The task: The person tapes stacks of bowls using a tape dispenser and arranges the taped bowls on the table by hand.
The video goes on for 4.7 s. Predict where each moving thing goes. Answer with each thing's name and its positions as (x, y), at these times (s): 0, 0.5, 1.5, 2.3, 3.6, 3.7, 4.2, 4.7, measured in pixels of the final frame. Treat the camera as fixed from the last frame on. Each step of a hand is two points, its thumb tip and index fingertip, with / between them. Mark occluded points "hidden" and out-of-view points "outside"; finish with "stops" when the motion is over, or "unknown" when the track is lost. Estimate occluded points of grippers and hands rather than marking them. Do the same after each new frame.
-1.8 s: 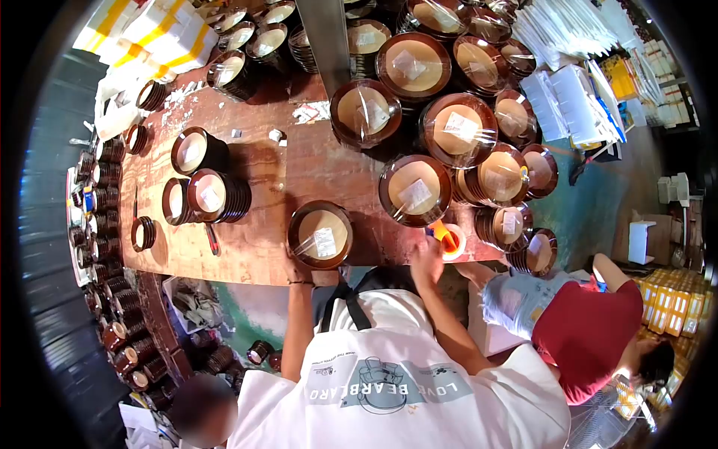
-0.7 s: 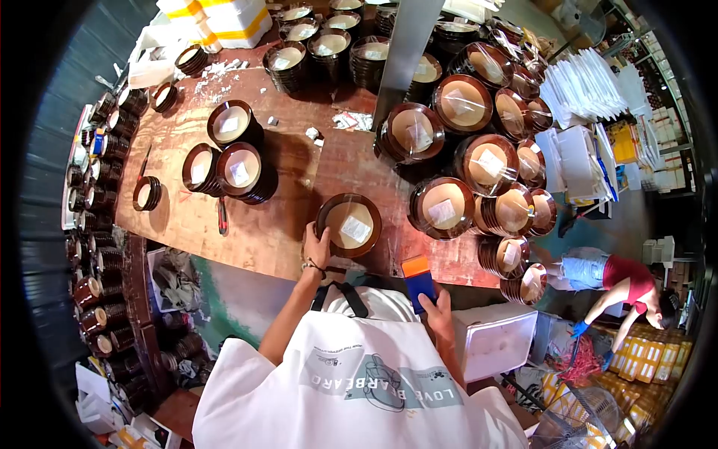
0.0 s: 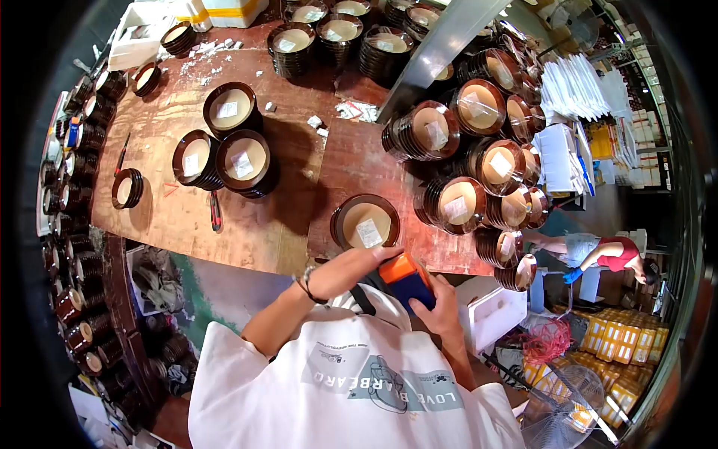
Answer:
blue and orange tape dispenser: (407, 282) (400, 296) (397, 301) (384, 299) (455, 266) (464, 261) (447, 248) (424, 224)
left hand: (379, 243)/(399, 247) (369, 275)/(388, 272) (365, 294)/(377, 285) (358, 268)/(360, 272) (266, 137)/(266, 139) (286, 154)/(284, 157) (316, 191)/(314, 192) (328, 198)/(323, 199)
right hand: (411, 300)/(420, 279) (399, 318)/(413, 300) (401, 321)/(415, 303) (392, 322)/(402, 301) (464, 273)/(464, 266) (472, 268)/(477, 262) (464, 237)/(464, 245) (437, 208)/(439, 222)

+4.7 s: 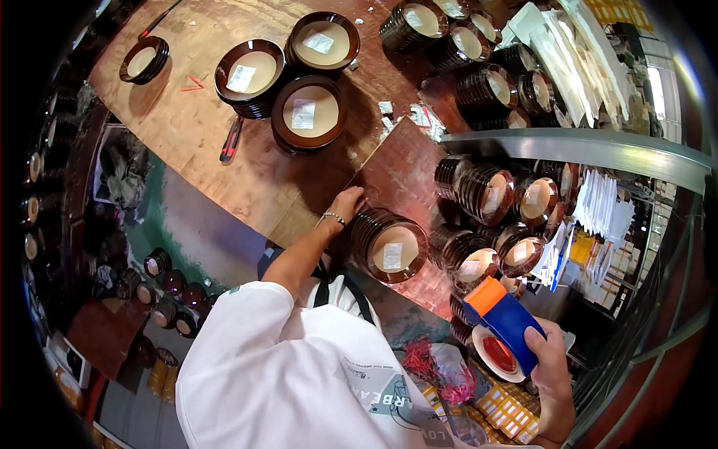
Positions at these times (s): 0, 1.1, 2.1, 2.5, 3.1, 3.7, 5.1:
blue and orange tape dispenser: (504, 326) (504, 317) (497, 346) (485, 355) (455, 345) (434, 351) (412, 297)
stack of brown bowls: (388, 246) (388, 246) (388, 246) (386, 239) (393, 242) (389, 241) (379, 199)
left hand: (365, 196)/(360, 194) (361, 206)/(366, 200) (385, 277)/(398, 259) (400, 286)/(410, 260) (398, 283)/(406, 272) (393, 279)/(414, 259) (403, 206)/(410, 185)
right hand: (526, 327)/(511, 326) (537, 308)/(513, 303) (527, 333)/(499, 334) (502, 351)/(485, 349) (462, 351)/(453, 345) (437, 360)/(434, 350) (416, 305)/(411, 298)

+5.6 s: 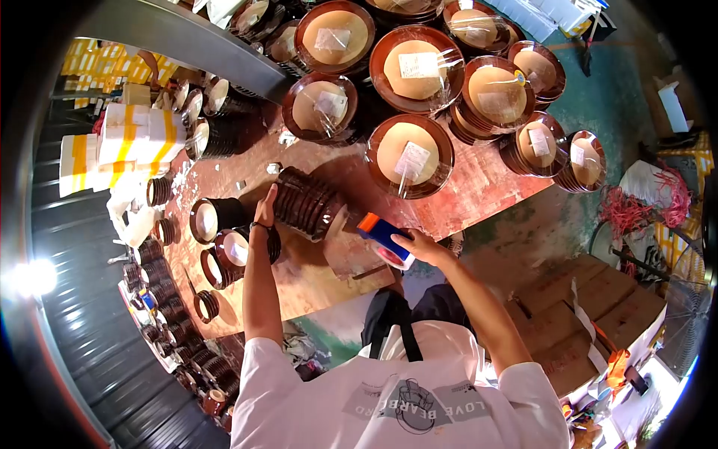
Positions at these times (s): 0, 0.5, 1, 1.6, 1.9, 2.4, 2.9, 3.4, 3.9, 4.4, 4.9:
blue and orange tape dispenser: (386, 238) (376, 227) (373, 229) (370, 244) (363, 241) (378, 255) (377, 250) (377, 252) (373, 251) (388, 250) (380, 260)
stack of brown bowls: (309, 203) (316, 207) (327, 215) (325, 215) (319, 213) (333, 217) (328, 210) (327, 213) (332, 201) (342, 207) (340, 232)
left hand: (274, 182)/(280, 187) (283, 179)/(279, 192) (319, 228)/(311, 192) (332, 226)/(314, 189) (320, 209)/(290, 199) (336, 253)/(354, 227) (337, 239)/(347, 212) (340, 223)/(333, 192) (357, 191)/(338, 166) (341, 207)/(343, 175) (332, 204)/(313, 202)
right hand: (393, 234)/(391, 235) (396, 218)/(383, 219) (395, 220)/(379, 220) (392, 237)/(379, 232) (382, 232)/(370, 231) (399, 242)/(383, 238) (393, 237)/(379, 238) (397, 245)/(383, 246) (397, 246)/(384, 242) (410, 246)/(396, 243) (399, 257)/(385, 251)

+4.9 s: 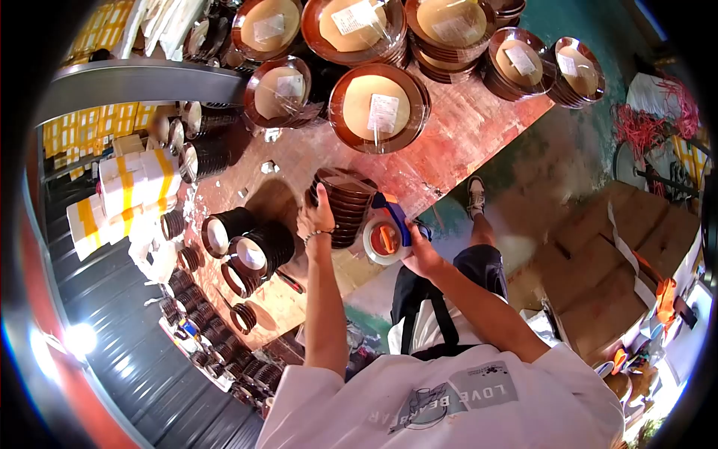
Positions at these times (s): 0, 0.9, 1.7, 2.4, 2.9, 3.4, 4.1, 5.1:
blue and orange tape dispenser: (388, 228) (373, 207) (406, 257) (419, 280) (298, 336) (442, 230) (388, 265) (360, 255)
stack of brown bowls: (340, 209) (326, 208) (322, 208) (323, 203) (320, 207) (325, 208) (324, 212) (316, 216)
left hand: (321, 182)/(306, 187) (332, 199)/(305, 180) (315, 194)/(285, 193) (321, 179)/(292, 182) (316, 187)/(287, 191) (309, 200)/(291, 188) (301, 202)/(284, 193) (297, 210)/(269, 207)
right hand: (407, 220)/(392, 217) (392, 192)/(381, 195) (417, 241)/(405, 251) (428, 258)/(423, 273) (299, 335)/(311, 329) (438, 237)/(452, 222) (375, 283)/(383, 274) (353, 265)/(370, 255)

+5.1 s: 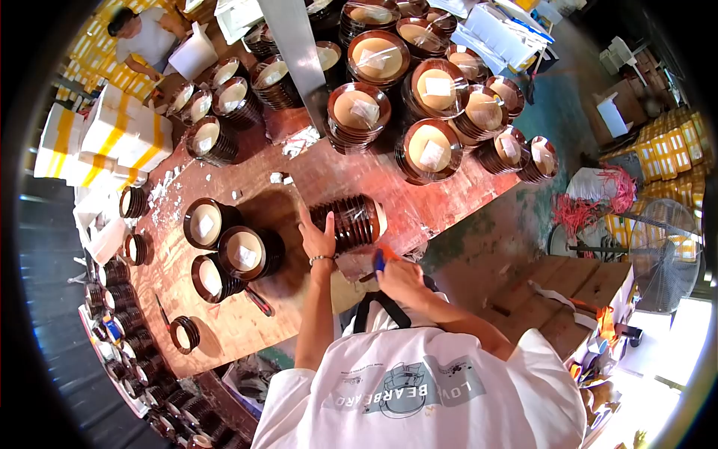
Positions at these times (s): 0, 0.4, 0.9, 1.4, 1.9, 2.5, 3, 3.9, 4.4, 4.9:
blue and orange tape dispenser: (384, 262) (397, 225) (397, 208) (398, 215) (398, 216) (399, 228) (401, 241) (399, 233) (400, 223) (404, 215)
stack of brown bowls: (347, 222) (346, 224) (348, 225) (351, 226) (344, 227) (348, 224) (344, 227) (345, 228) (354, 222) (359, 240)
left hand: (331, 212)/(300, 203) (329, 239)/(317, 240) (295, 239)/(295, 233) (312, 222)/(308, 216) (385, 235)/(381, 212) (386, 233)/(389, 213) (379, 235)/(376, 210) (336, 244)/(325, 223) (314, 204)/(322, 203) (326, 234)/(317, 245)
right hand: (378, 269)/(391, 264) (395, 228)/(402, 217) (396, 223)/(403, 209) (393, 232)/(401, 220) (396, 234)/(404, 224) (400, 241)/(409, 233) (403, 249)/(412, 242) (400, 243)/(410, 236) (395, 239)/(406, 224) (405, 230)/(405, 217)

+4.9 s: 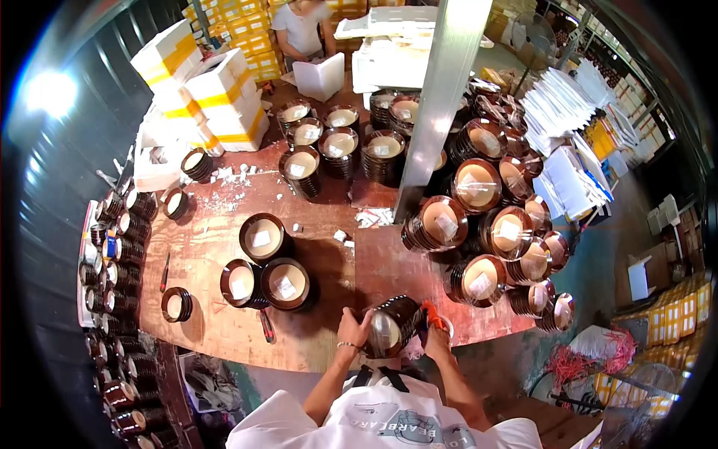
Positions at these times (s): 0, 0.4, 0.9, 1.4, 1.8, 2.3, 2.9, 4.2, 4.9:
blue and orange tape dispenser: (433, 321) (442, 296) (424, 297) (430, 349) (455, 355) (452, 351) (439, 341) (387, 314) (317, 266)
stack of brown bowls: (392, 326) (401, 317) (379, 315) (348, 255) (322, 211) (333, 200) (335, 196) stops
left hand: (369, 308)/(354, 313) (383, 325)/(369, 326) (366, 324)/(368, 316) (342, 278)/(336, 268) (326, 223)/(315, 216) (333, 210)/(312, 207) (326, 199)/(316, 202) (262, 309)/(271, 305) (281, 304)/(287, 297)
right hand: (428, 333)/(433, 323) (437, 299)/(435, 301) (421, 306)/(430, 301) (430, 350)/(435, 351) (436, 345)/(440, 346) (436, 340)/(439, 340) (436, 335)/(438, 333) (390, 314)/(387, 311) (313, 262)/(315, 266)

